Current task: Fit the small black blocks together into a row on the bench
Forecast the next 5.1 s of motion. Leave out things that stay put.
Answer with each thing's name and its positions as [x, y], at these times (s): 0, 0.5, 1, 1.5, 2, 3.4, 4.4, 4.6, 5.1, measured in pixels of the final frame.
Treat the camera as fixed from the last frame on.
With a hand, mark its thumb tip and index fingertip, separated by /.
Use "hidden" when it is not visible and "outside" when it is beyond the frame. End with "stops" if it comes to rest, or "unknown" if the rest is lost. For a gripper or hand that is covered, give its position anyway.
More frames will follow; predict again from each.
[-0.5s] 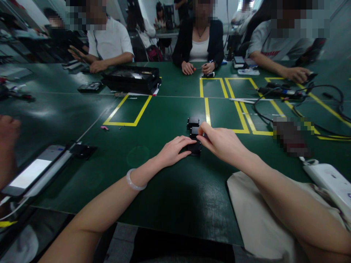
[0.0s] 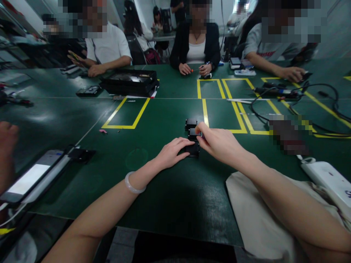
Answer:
left hand: [189, 153]/[194, 144] [188, 153]/[194, 144] [188, 154]/[194, 144] [189, 153]/[194, 144] [188, 153]/[194, 144] [189, 153]/[194, 144] [203, 135]/[210, 129] [205, 133]/[208, 133] [207, 137]/[209, 137]
right hand: [198, 138]/[198, 134] [198, 136]/[198, 134] [196, 138]/[198, 136] [197, 136]/[198, 135] [199, 135]/[198, 134] [197, 137]/[198, 135] [194, 141]/[204, 147] [194, 144]/[202, 147] [196, 146]/[200, 149]

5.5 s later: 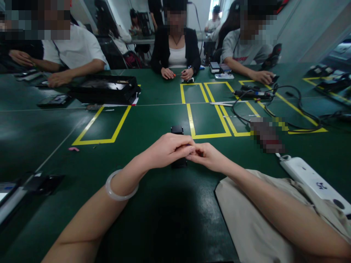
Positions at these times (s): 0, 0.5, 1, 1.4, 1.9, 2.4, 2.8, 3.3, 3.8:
right hand: [186, 159]/[192, 161] [185, 157]/[191, 162] [186, 158]/[192, 162] [186, 162]/[193, 162] [208, 129]/[203, 137] [205, 133]/[205, 139] [195, 162]/[194, 152] [190, 167]/[187, 155] [188, 167]/[186, 156]

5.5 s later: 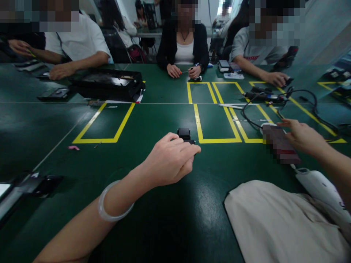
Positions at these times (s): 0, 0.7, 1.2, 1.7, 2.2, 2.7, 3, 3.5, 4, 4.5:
left hand: [193, 156]/[198, 153] [193, 155]/[197, 153] [192, 158]/[198, 155] [197, 159]/[191, 160] [192, 156]/[196, 154] [194, 156]/[192, 156] [196, 157]/[195, 155] [193, 158]/[200, 152] [192, 157]/[195, 156] [191, 157]/[193, 155]
right hand: [285, 130]/[281, 122] [287, 135]/[282, 131] [249, 174]/[238, 164] [250, 183]/[240, 171] [256, 188]/[245, 175] [254, 188]/[244, 177] [220, 185]/[210, 175] [192, 177]/[189, 159] [189, 176]/[187, 158] [188, 177]/[186, 158]

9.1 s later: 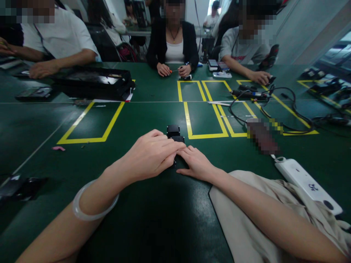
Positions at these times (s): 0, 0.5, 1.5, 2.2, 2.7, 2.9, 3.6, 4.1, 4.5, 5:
left hand: [176, 153]/[185, 148] [177, 154]/[186, 148] [175, 154]/[183, 148] [174, 153]/[180, 148] [175, 153]/[181, 148] [175, 153]/[185, 145] [174, 148]/[185, 131] [156, 143]/[163, 138] [163, 172]/[166, 155] [168, 167]/[175, 160]
right hand: [178, 172]/[175, 154] [178, 172]/[175, 153] [281, 148]/[274, 141] [280, 154]/[274, 148] unknown

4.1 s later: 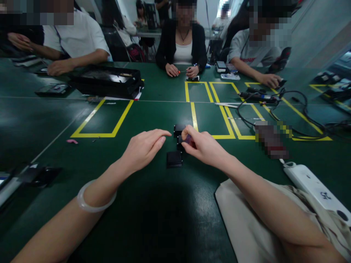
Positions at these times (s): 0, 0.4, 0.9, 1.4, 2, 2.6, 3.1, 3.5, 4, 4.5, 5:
small black block: [174, 159] [178, 162] [180, 163] [181, 159] stops
left hand: [165, 140]/[171, 136] [169, 169]/[173, 153] [174, 165]/[181, 158] [178, 165]/[180, 154] [180, 163]/[181, 152] stops
right hand: [184, 145]/[182, 141] [179, 147]/[186, 149] [178, 153]/[184, 154] [184, 146]/[192, 149] [188, 147]/[190, 145] [186, 142]/[188, 141] [184, 145]/[190, 146] [184, 149]/[186, 148] [183, 151]/[187, 151] [186, 147]/[189, 146] [186, 146]/[189, 145]

